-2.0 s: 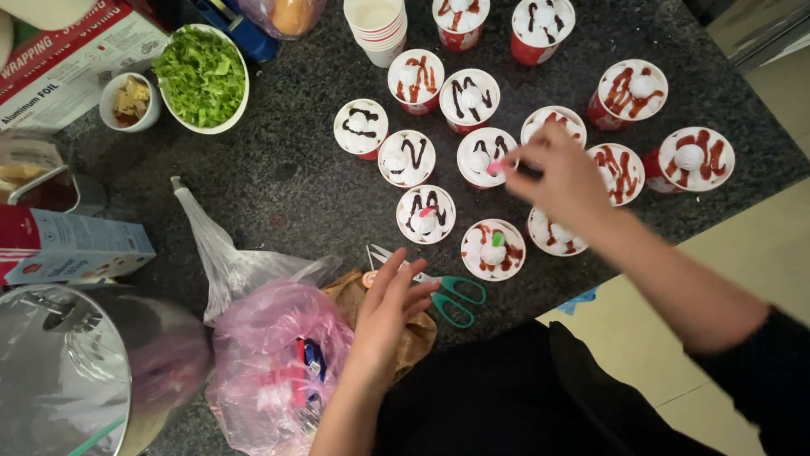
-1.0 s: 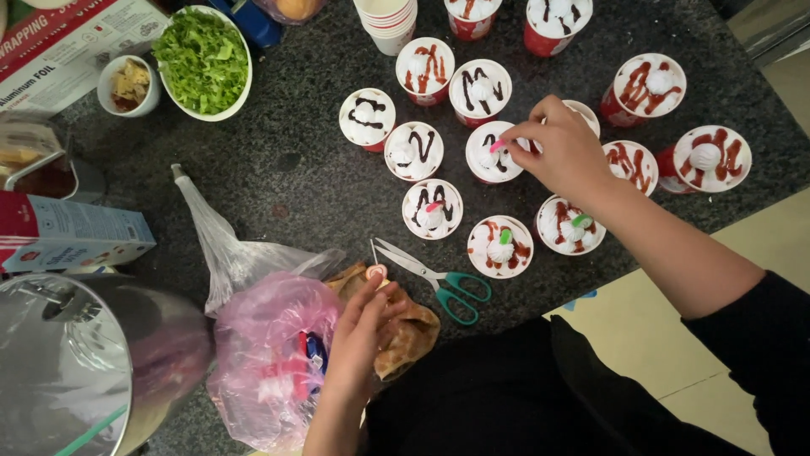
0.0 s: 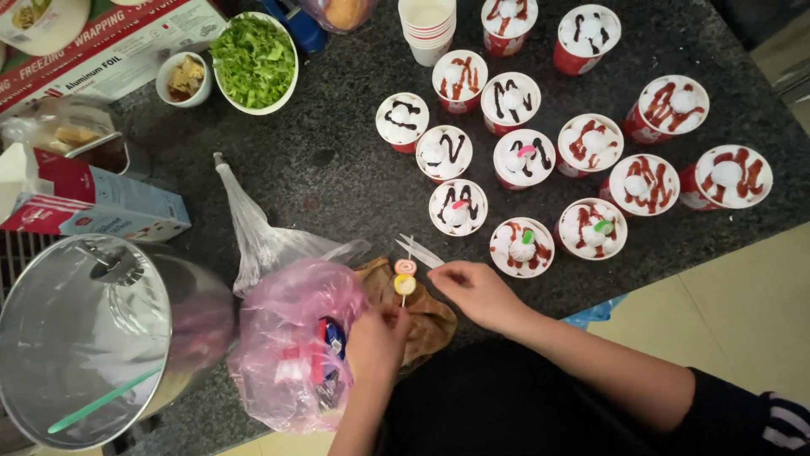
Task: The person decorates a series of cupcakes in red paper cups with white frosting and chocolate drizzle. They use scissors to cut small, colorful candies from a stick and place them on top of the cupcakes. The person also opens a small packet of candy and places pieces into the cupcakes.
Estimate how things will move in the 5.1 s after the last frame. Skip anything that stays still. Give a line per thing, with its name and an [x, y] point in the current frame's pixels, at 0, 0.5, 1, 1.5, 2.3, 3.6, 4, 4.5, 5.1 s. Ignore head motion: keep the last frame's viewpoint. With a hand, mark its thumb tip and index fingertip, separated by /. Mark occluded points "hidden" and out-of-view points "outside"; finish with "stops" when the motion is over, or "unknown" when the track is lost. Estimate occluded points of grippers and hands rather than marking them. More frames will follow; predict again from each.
green-handled scissors: [430, 258] [430, 258] [430, 258] [430, 258] [430, 258] [430, 334] [411, 337] [417, 325] [419, 322]
orange swirl candy: [405, 267] [416, 278] [452, 206] [427, 277] [385, 303] [366, 277] [380, 273] stops
yellow swirl candy: [405, 285] [415, 303] [418, 308] [400, 259] [435, 244] stops
white candy stick: [406, 279] [418, 284] [424, 286] [398, 253] [430, 240] stops
left hand: [403, 314]/[402, 320] [411, 338]/[409, 344] [407, 343]/[405, 344] [398, 282]/[388, 281] [377, 310]/[388, 311] [359, 288]/[372, 295] [371, 282]/[382, 290] [371, 278]/[382, 287] [362, 275]/[367, 256]
right hand: [433, 277]/[427, 278] [409, 285]/[406, 290] [447, 212]/[443, 208] [422, 289]/[428, 280] [428, 329]/[422, 312] [454, 369]/[442, 316] [420, 359]/[410, 322] [420, 346]/[414, 315] [423, 348]/[417, 316]

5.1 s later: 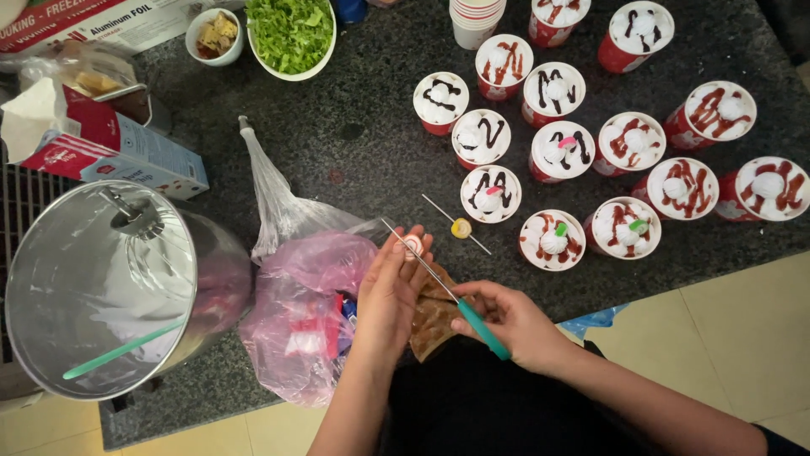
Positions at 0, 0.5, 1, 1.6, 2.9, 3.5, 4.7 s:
green-handled scissors: [456, 299] [462, 313] [471, 274] [465, 263] stops
orange swirl candy: [411, 246] [391, 245] [392, 249] [458, 271] [457, 270] [513, 275] [681, 116]
orange candy half: hidden hidden hidden [489, 265] [694, 177] stops
left hand: [400, 247]/[402, 230] [377, 242]/[384, 228] [397, 250]/[387, 235] [477, 279]/[471, 255] [462, 270]/[467, 251] [512, 282]/[501, 247] [505, 280]/[495, 244]
right hand: [454, 327]/[447, 295] [470, 346]/[460, 310] [488, 309]/[483, 288] [498, 274]/[499, 268] [702, 183]/[706, 176] [573, 264]/[559, 242] [687, 118]/[682, 117]

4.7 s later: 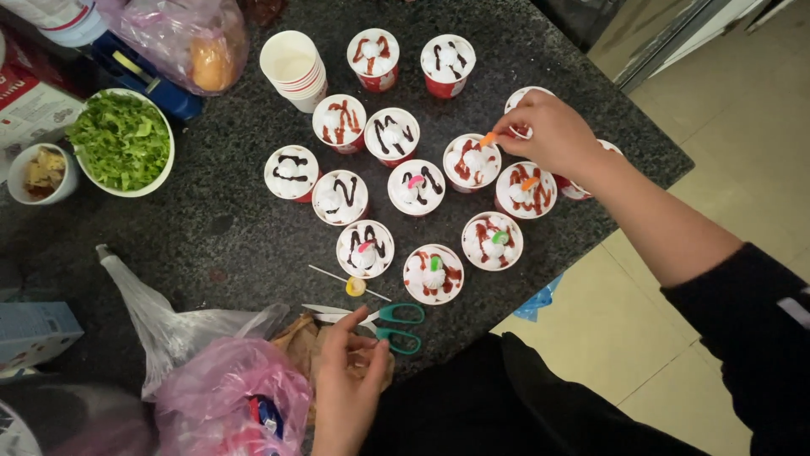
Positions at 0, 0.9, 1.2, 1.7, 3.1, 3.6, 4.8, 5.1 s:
green-handled scissors: [371, 323] [371, 323] [371, 323] [371, 323] [371, 323] [371, 323] [355, 350] [332, 381]
orange swirl candy: [489, 139] [477, 150] stops
yellow swirl candy: [356, 286] [356, 286] [356, 286] [356, 286] [278, 358] [186, 389] [249, 363] [253, 359]
white candy stick: [349, 282] [349, 282] [349, 282] [349, 282] [317, 345] [324, 349] [312, 246] [312, 246]
left hand: [384, 344]/[367, 310] [378, 343]/[365, 314] [379, 342]/[367, 315] [359, 336]/[348, 313] [293, 354]/[300, 360] [196, 385]/[209, 377] [247, 373]/[254, 356] [253, 369]/[255, 356]
right hand: [494, 139]/[493, 137] [484, 147]/[482, 137] [475, 148]/[472, 143] [484, 136]/[477, 126] [343, 362]/[341, 363] [358, 367]/[356, 365] [352, 394]/[338, 346] [323, 429]/[312, 380]

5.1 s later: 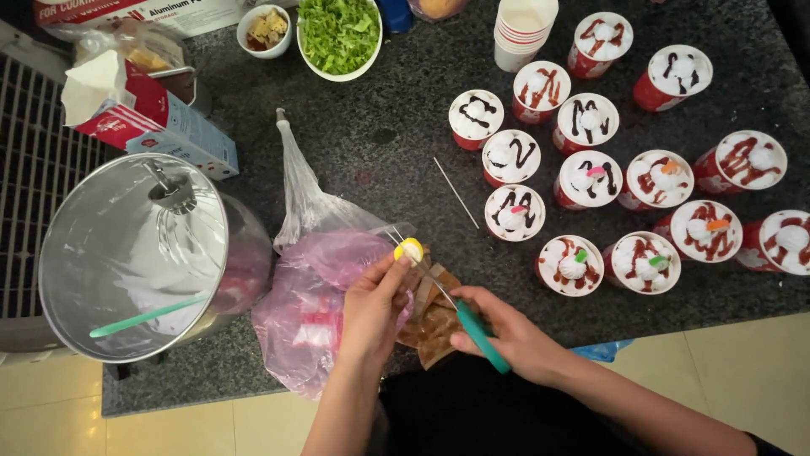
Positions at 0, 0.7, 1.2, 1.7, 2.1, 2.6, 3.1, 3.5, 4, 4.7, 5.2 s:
green-handled scissors: [457, 307] [455, 303] [456, 309] [473, 329] [471, 277] stops
yellow swirl candy: [409, 252] [409, 250] [405, 253] [373, 253] [390, 259] [468, 282] [563, 300] [584, 296] [585, 295] [669, 302] [697, 288]
yellow candy half: hidden hidden hidden hidden hidden [511, 277] [695, 279] outside [807, 235] stops
left hand: [407, 259]/[407, 251] [406, 259]/[405, 252] [402, 258]/[400, 233] [361, 255]/[370, 237] [397, 264]/[388, 243] [499, 291]/[487, 259] [601, 311]/[591, 280] [631, 304]/[615, 279] [631, 302]/[617, 281] [682, 304]/[660, 263] [682, 305]/[641, 259]
right hand: [452, 339]/[444, 296] [449, 330]/[441, 296] [450, 336]/[442, 305] [477, 358]/[461, 324] [493, 320]/[498, 307] [535, 284]/[535, 278] [724, 287]/[727, 278] outside outside [763, 286]/[759, 260] [758, 287]/[745, 272]

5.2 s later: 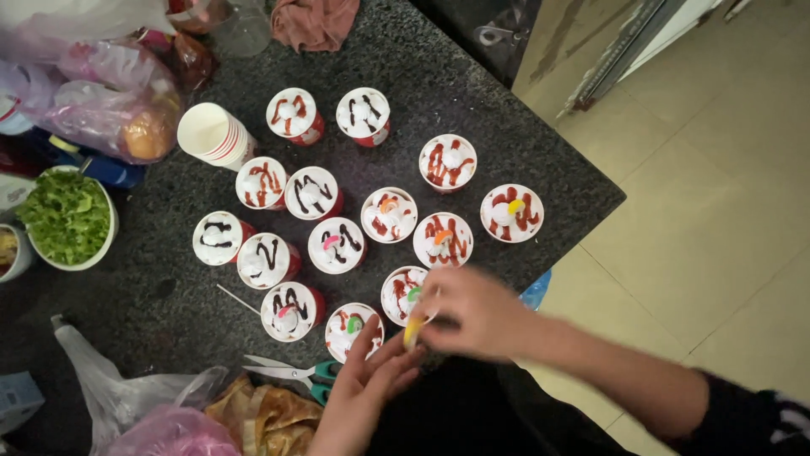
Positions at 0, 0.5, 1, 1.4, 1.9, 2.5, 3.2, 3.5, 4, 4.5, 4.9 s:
green-handled scissors: [304, 374] [304, 374] [304, 374] [304, 374] [304, 374] [304, 374] [304, 374] [304, 374] [304, 374] [299, 375] [316, 358]
yellow swirl candy: [413, 331] [440, 147] [440, 152] [441, 155] stops
brown cloth: [263, 415] [263, 415] [263, 415] [263, 415] [263, 415] [263, 415] [270, 427] [265, 426] [256, 455] [268, 442] [268, 442]
pink plastic bag: [167, 433] [167, 433] [167, 433] [167, 433] [167, 433] [167, 433] [167, 433] [167, 433] outside outside outside
left hand: [398, 361]/[376, 318] [367, 372]/[364, 335] [358, 370]/[357, 335] [360, 367]/[359, 334] [362, 368]/[359, 335] [355, 372]/[354, 339] outside/[278, 451] outside outside outside outside
right hand: [423, 328]/[414, 316] [439, 151]/[440, 141] [438, 154]/[437, 146] [442, 155]/[439, 148] [446, 154]/[443, 148] [441, 149]/[429, 150] outside/[276, 454] [282, 454]/[281, 439] outside [306, 425]/[299, 409] [346, 401]/[320, 374]

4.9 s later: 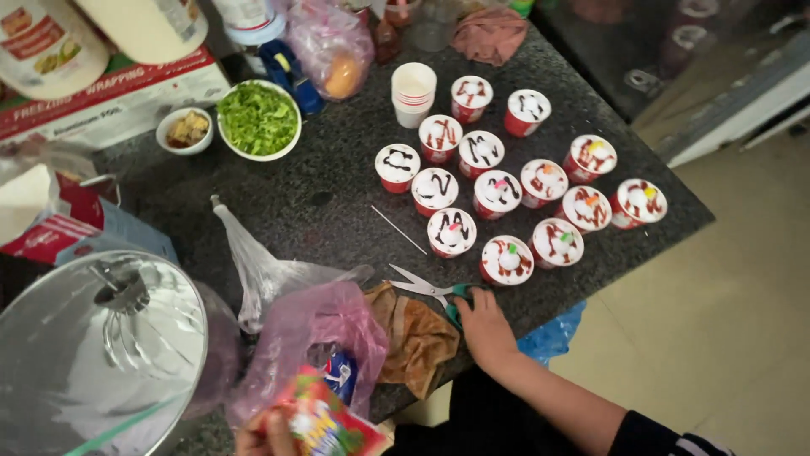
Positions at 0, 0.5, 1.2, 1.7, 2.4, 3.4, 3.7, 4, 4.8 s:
green-handled scissors: [440, 293] [473, 340] outside outside outside [473, 374] [466, 365] [468, 359] [458, 360]
red candy packet: [323, 418] outside outside outside outside [405, 367] [406, 359] [416, 362] [416, 380]
left hand: [273, 418]/[282, 416] [405, 455]/outside outside outside outside/[463, 445] [421, 369]/[412, 358] [426, 361]/[416, 354] [439, 359]/[427, 354] [442, 377]/[430, 365]
right hand: [477, 326]/[459, 297] [492, 368]/[491, 357] outside outside outside [484, 403]/[468, 380] [479, 394]/[462, 370] [479, 382]/[461, 361] [466, 379]/[450, 362]

